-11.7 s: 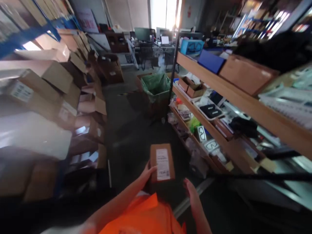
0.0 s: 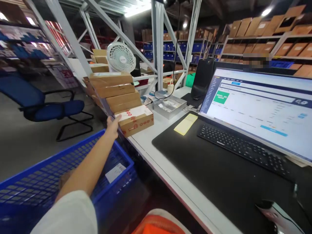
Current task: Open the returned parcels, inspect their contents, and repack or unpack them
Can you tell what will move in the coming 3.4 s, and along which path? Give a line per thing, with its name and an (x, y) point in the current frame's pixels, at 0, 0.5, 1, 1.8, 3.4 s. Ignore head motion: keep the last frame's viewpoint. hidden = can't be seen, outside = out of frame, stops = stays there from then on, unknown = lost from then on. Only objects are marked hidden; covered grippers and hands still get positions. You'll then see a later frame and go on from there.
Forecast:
cardboard parcel with red and white tape: hidden (140, 121) (194, 144) (236, 170) (220, 150)
grey handheld barcode scanner: (281, 218) (281, 218) (281, 218) hidden outside

